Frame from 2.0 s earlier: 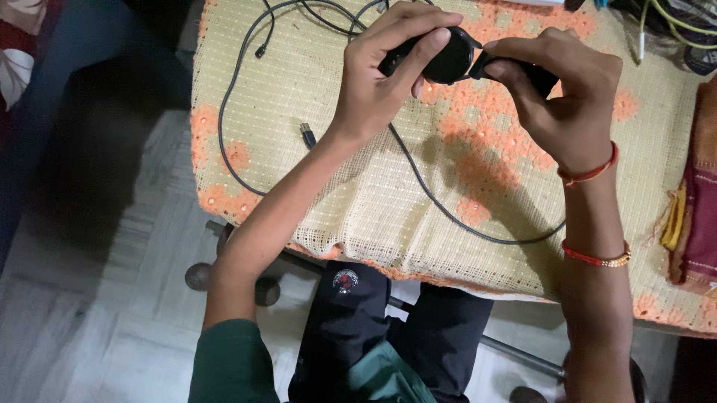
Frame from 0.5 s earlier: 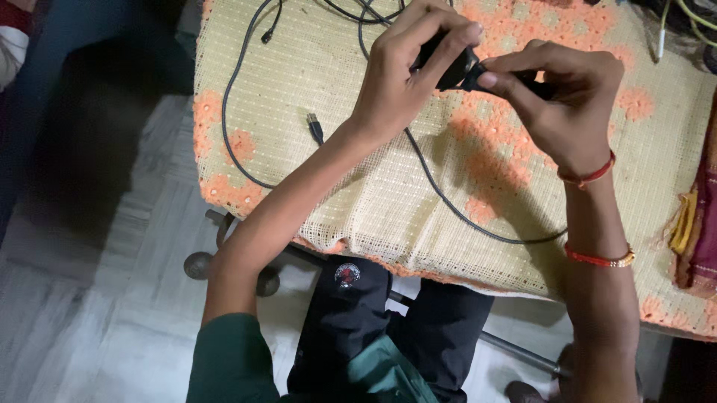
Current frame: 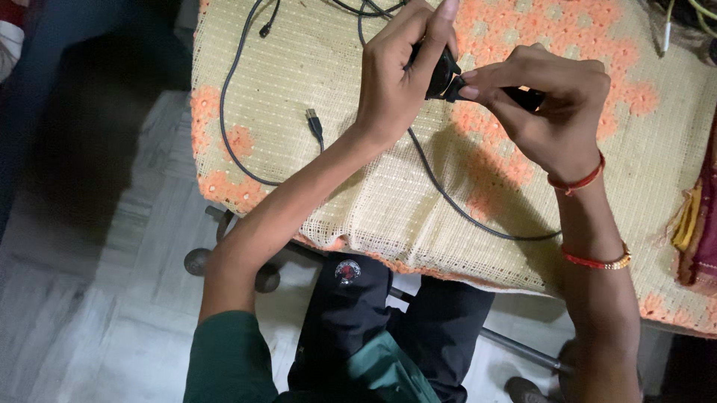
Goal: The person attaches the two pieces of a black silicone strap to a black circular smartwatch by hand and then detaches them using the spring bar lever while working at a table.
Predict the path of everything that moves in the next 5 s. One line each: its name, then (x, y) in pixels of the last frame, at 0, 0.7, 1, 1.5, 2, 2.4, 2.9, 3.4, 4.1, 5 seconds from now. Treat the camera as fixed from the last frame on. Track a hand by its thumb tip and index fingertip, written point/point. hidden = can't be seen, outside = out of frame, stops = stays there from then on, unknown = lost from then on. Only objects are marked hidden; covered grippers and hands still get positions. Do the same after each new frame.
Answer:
black round smartwatch with one strap half: (441, 72) (449, 88) (451, 98) (454, 95) (446, 72) (435, 58) (423, 117) (423, 117) (423, 117) (449, 57)
black silicone strap piece with buckle: (502, 94) (498, 103) (485, 118) (488, 121) (487, 97) (480, 85) (487, 72) (492, 80) (506, 72) (506, 96)
left hand: (449, 19)/(445, 53) (463, 41)/(469, 35) (475, 52)/(472, 42) (467, 52)/(462, 51) (455, 23)/(461, 23) (447, 21)/(435, 51) (461, 64)/(464, 56) (459, 76)/(460, 63) (475, 58)/(471, 50) (465, 75)/(467, 57)
right hand: (473, 89)/(473, 83) (470, 99)/(475, 93) (469, 103)/(478, 100) (477, 103)/(482, 98) (454, 102)/(462, 75) (474, 77)/(462, 60) (468, 73)/(479, 55) (469, 78)/(476, 70) (496, 81)/(500, 75) (519, 67)/(484, 68)

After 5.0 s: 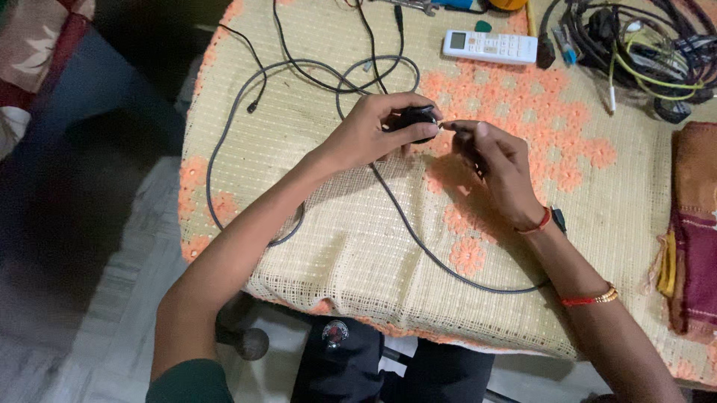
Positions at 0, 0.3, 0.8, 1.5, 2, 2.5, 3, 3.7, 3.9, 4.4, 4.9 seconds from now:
black round smartwatch with one strap half: (417, 122) (415, 116) (410, 132) (408, 137) (407, 136) (405, 133) (404, 132) (403, 134) (401, 128) (407, 131) (418, 116)
black silicone strap piece with buckle: (470, 151) (458, 160) (453, 165) (451, 167) (449, 166) (450, 163) (450, 162) (453, 161) (454, 154) (457, 152) (458, 145)
left hand: (432, 136)/(435, 120) (434, 135)/(441, 118) (437, 145)/(434, 138) (434, 141)/(435, 135) (432, 141)/(434, 137) (432, 139)/(435, 135) (430, 139)/(435, 135) (435, 140)/(438, 138) (420, 111)/(427, 139) (410, 96)/(412, 128) (429, 119)/(434, 112)
right hand: (478, 128)/(450, 129) (459, 141)/(458, 131) (456, 144)/(460, 130) (451, 145)/(455, 135) (448, 145)/(453, 136) (449, 144)/(456, 131) (449, 142)/(452, 132) (454, 138)/(456, 127) stops

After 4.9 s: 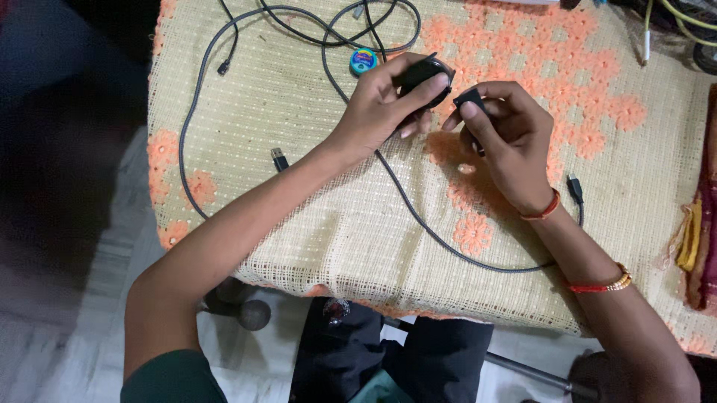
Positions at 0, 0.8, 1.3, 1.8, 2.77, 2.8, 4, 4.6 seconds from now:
black round smartwatch with one strap half: (426, 84) (425, 92) (428, 102) (432, 105) stops
black silicone strap piece with buckle: (473, 118) (479, 116) (485, 118) (488, 123) (495, 129) (495, 129) (489, 133) (487, 132)
left hand: (438, 87)/(444, 77) (432, 86)/(440, 71) (435, 97)/(439, 78) (431, 111)/(437, 90) (433, 113)/(439, 91) (434, 113)/(440, 91) (439, 100)/(443, 88) (441, 101)/(447, 88)
right hand: (470, 109)/(468, 95) (470, 110)/(459, 98) (490, 97)/(482, 95) (474, 112)/(467, 109) (467, 116)/(463, 112) (466, 116)/(463, 112) (463, 125)/(459, 111) (458, 131)/(460, 118)

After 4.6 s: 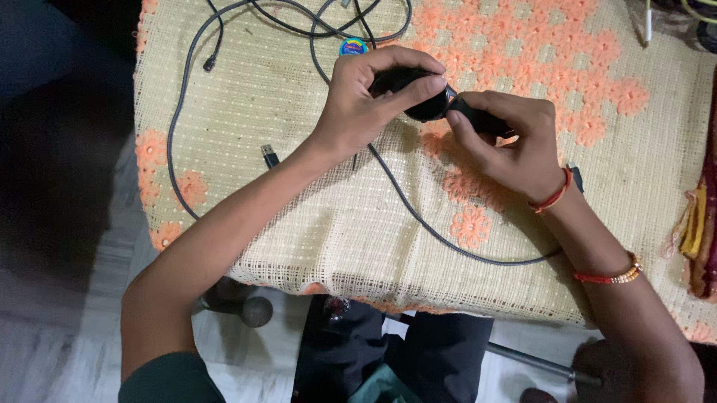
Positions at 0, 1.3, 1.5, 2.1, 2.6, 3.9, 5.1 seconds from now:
black round smartwatch with one strap half: (426, 96) (439, 105) (439, 108) (428, 97) (436, 106) (438, 112) (436, 138)
black silicone strap piece with buckle: (484, 119) (480, 119) (479, 121) (447, 133) (496, 136) (491, 153) (474, 155)
left hand: (434, 87)/(440, 74) (436, 116)/(442, 95) (437, 119)/(440, 97) (430, 80)/(437, 66) (442, 90)/(448, 82) (444, 87)/(449, 90) (446, 110)/(446, 115)
right hand: (454, 118)/(455, 104) (475, 105)/(461, 110) (472, 108)/(460, 112) (442, 147)/(439, 140) (484, 129)/(475, 138) (458, 166)/(474, 148) (450, 175)/(474, 148)

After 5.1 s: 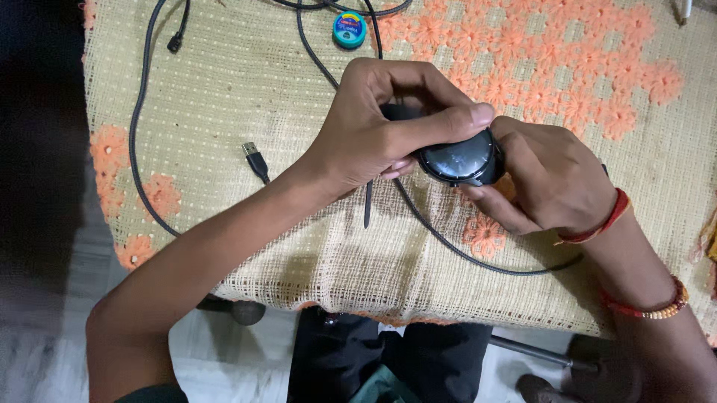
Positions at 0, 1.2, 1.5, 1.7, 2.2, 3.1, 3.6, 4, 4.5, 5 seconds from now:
black round smartwatch with one strap half: (457, 153) (459, 143) (455, 133) (455, 131) (456, 129) (448, 141) (439, 143) stops
black silicone strap piece with buckle: (496, 163) (506, 151) (498, 139) (500, 135) (499, 134) (507, 139) (498, 142) (503, 141) (502, 143) (510, 152)
left hand: (473, 121)/(469, 122) (473, 116)/(477, 105) (471, 114)/(477, 99) (469, 114)/(476, 99) (466, 119)/(477, 94) (460, 178)/(481, 121) (453, 179)/(477, 130) (456, 183)/(477, 131) (450, 178)/(455, 139) (453, 177)/(461, 142)
right hand: (466, 186)/(497, 155) (477, 172)/(500, 133) (474, 166)/(496, 141) (488, 149)/(497, 152) (503, 134)/(503, 159) (498, 141)/(496, 164) (488, 142)/(488, 163) (490, 142)/(490, 162) (485, 143)/(493, 164) (483, 153)/(487, 158)

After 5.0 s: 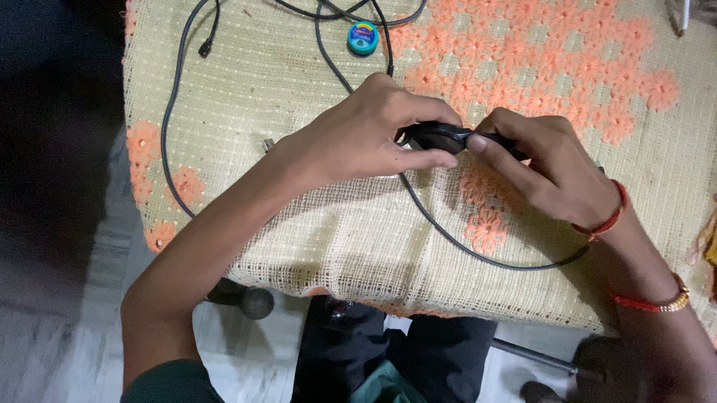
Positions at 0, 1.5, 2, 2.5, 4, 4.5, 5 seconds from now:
black round smartwatch with one strap half: (437, 138) (424, 129) (416, 128) (415, 131) (407, 139) (408, 137) (409, 149)
black silicone strap piece with buckle: (503, 144) (494, 132) (477, 139) (480, 142) (469, 148) (472, 143) (465, 149)
left hand: (449, 167)/(456, 133) (437, 154)/(429, 119) (430, 158)/(428, 125) (428, 163)/(430, 126) (423, 170)/(421, 144) (429, 165)/(418, 147) (422, 168)/(411, 153)
right hand: (478, 144)/(482, 150) (464, 127)/(458, 122) (450, 140)/(452, 136) (454, 146)/(451, 140) (440, 140)/(442, 139) (440, 135)/(444, 134) (434, 145)/(439, 138)

